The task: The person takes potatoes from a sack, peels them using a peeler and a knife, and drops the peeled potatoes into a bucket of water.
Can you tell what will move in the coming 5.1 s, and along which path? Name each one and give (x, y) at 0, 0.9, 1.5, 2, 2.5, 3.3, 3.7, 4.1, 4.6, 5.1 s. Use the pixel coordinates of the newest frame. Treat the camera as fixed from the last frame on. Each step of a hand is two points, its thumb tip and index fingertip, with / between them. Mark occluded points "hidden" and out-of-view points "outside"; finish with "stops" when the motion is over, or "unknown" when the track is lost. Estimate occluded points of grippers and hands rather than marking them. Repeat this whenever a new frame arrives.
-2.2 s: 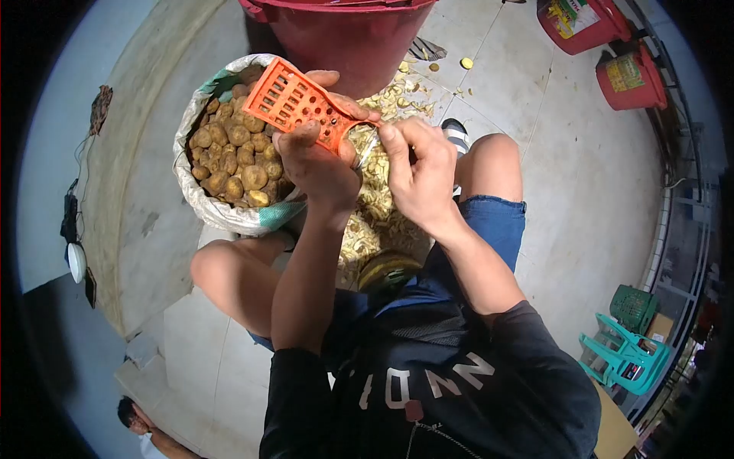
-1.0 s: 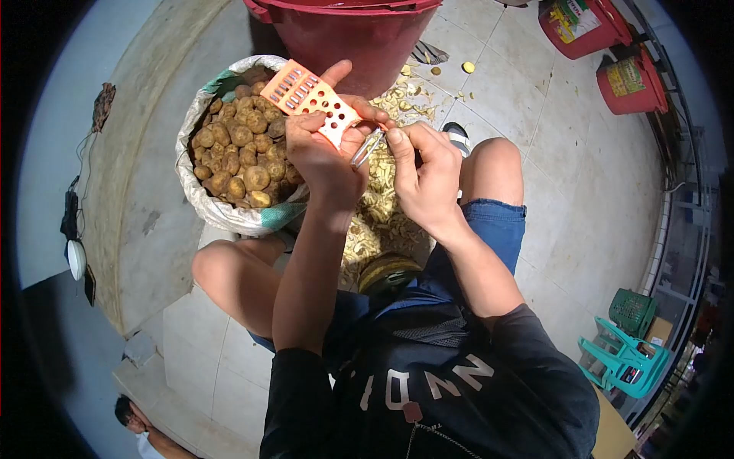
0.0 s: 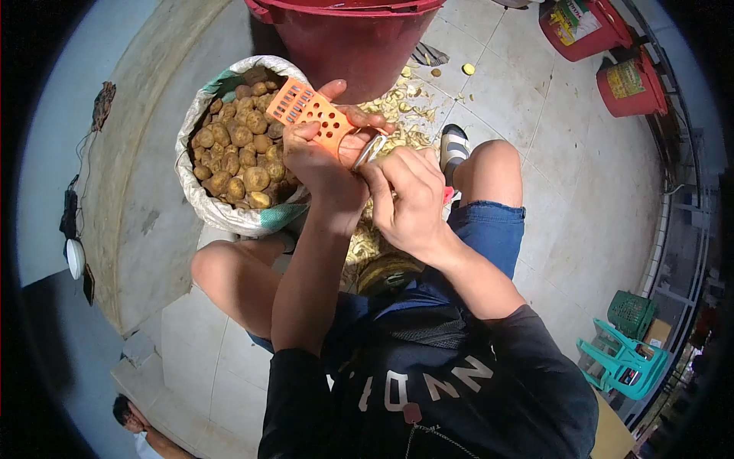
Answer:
orange plastic peeler with grater: (322, 120) (317, 122) (314, 123) (312, 125) (319, 121) (317, 112) (315, 113) (312, 115) stops
red-handled knife: (447, 193) (461, 183) (458, 182) hidden hidden hidden hidden hidden hidden hidden
left hand: (310, 121)/(340, 84) (313, 128)/(339, 88) (309, 127)/(334, 88) (305, 128)/(330, 90) (309, 106)/(312, 85) (320, 120)/(328, 65) (315, 122)/(328, 68) (311, 123)/(327, 72) (303, 125)/(319, 73) (302, 124)/(322, 74)
right hand: (368, 168)/(374, 174) (385, 141)/(396, 152) (385, 146)/(391, 154) (379, 155)/(382, 160) (392, 138)/(395, 156) (390, 139)/(397, 148) (388, 146)/(392, 155) (386, 144)/(391, 155) (373, 158)/(379, 167) (373, 162)/(378, 172)

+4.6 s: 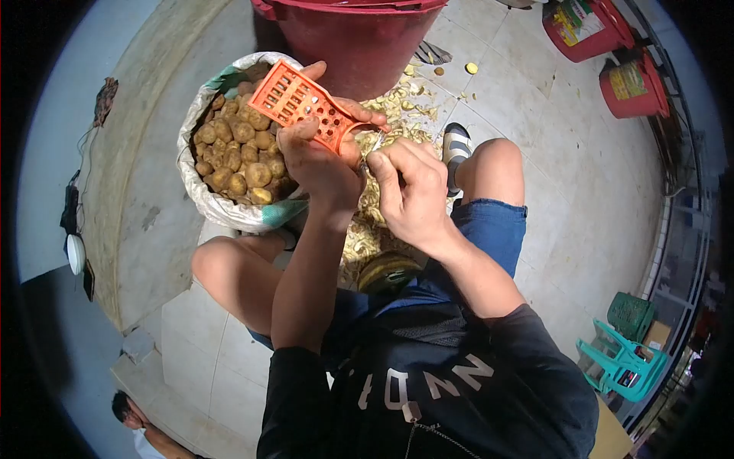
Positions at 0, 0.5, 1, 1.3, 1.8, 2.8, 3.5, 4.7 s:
orange plastic peeler with grater: (310, 110) (311, 111) (318, 126) (325, 106) (320, 111) (298, 103) (388, 130) (403, 130)
red-handled knife: hidden hidden hidden hidden (449, 196) (421, 194) (417, 100) (431, 99)
left hand: (307, 119)/(323, 68) (306, 118)/(327, 69) (303, 102)/(321, 73) (316, 104)/(348, 68) (310, 116)/(343, 78) (299, 107)/(324, 80) (331, 109)/(311, 92) (366, 159)/(363, 118)
right hand: (376, 154)/(383, 163) (376, 158)/(382, 168) (401, 131)/(404, 151) (396, 133)/(400, 148) (380, 152)/(384, 161) (414, 202)/(426, 205) (408, 123)/(407, 112) (399, 129)/(410, 110)

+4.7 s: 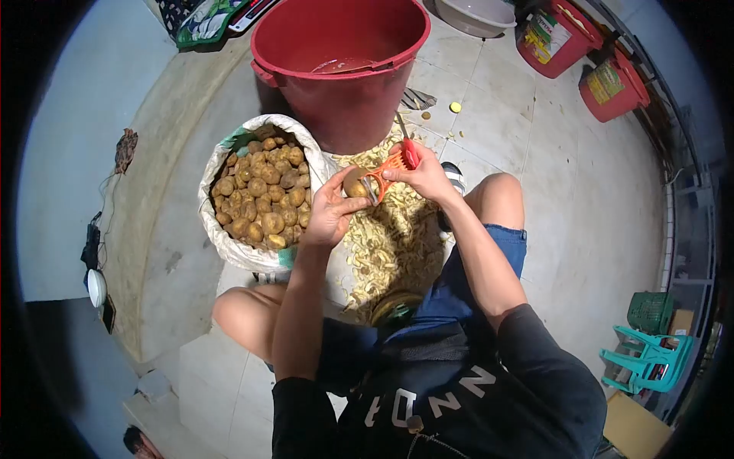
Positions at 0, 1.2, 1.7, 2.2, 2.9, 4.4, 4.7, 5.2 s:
orange plastic peeler with grater: (388, 173) (390, 195) (391, 193) (398, 176) (407, 169) (407, 179) (392, 196) (416, 169)
red-handled knife: (407, 145) (416, 155) (423, 158) (433, 142) (438, 137) (447, 140) (421, 158) (454, 135)
potato: (358, 185) (369, 216) (366, 215) (354, 209) (357, 209) (358, 206) (363, 209) (364, 209)
left hand: (360, 200)/(355, 167) (359, 238)/(367, 196) (357, 235)/(364, 192) (350, 230)/(357, 189) (364, 225)/(361, 187) (356, 227)/(354, 184) (369, 230)/(361, 185) (368, 220)/(370, 187)
right hand: (384, 173)/(392, 156) (391, 192)/(400, 167) (394, 188)/(402, 163) (397, 179)/(409, 158) (397, 180)/(408, 156) (405, 181)/(415, 157) (394, 192)/(404, 165) (409, 176)/(420, 153)

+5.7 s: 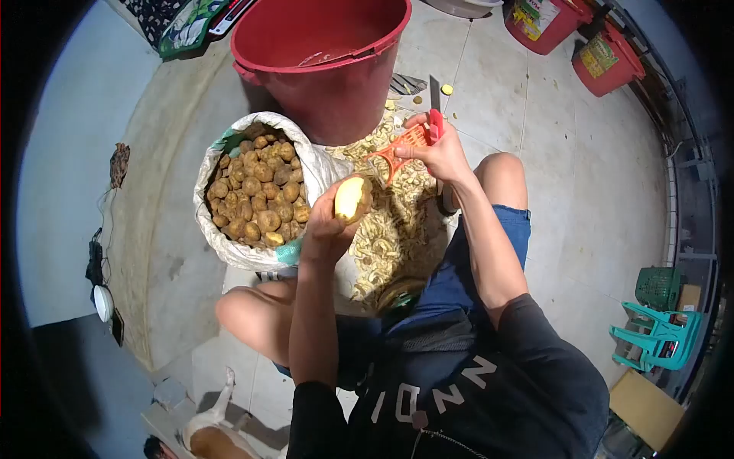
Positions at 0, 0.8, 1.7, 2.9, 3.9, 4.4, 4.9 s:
orange plastic peeler with grater: (400, 149) (388, 182) (387, 182) (394, 155) (383, 165) (378, 163) (380, 159)
red-handled knife: (436, 114) (420, 137) (416, 137) (430, 125) (417, 128) (408, 131) (412, 126)
potato: (352, 199) (366, 205) (358, 201) (330, 201) (338, 214) (321, 203) (342, 207)
left hand: (358, 212)/(358, 175) (371, 217)/(366, 183) (358, 220)/(355, 181) (313, 189)/(330, 180) (333, 199)/(330, 196) (311, 190)/(321, 189) (331, 192)/(336, 195)
right hand: (387, 163)/(399, 135) (387, 179)/(395, 144) (388, 177)/(396, 148) (393, 154)/(402, 135) (377, 174)/(384, 147) (375, 165)/(385, 145) (373, 170)/(379, 146)

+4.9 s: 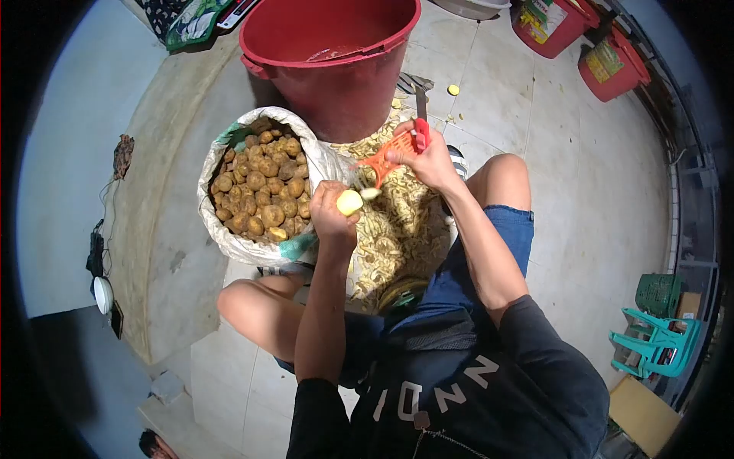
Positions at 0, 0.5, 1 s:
orange plastic peeler with grater: (388, 156) (390, 150) (422, 137)
red-handled knife: (421, 124) (430, 118) (450, 104)
potato: (349, 203) (343, 206) (274, 34)
left hand: (338, 187)/(343, 191) (337, 189)/(344, 193) (295, 74)/(317, 68)
right hand: (380, 166)/(387, 142) (393, 148)/(404, 128) (423, 128)/(432, 113)

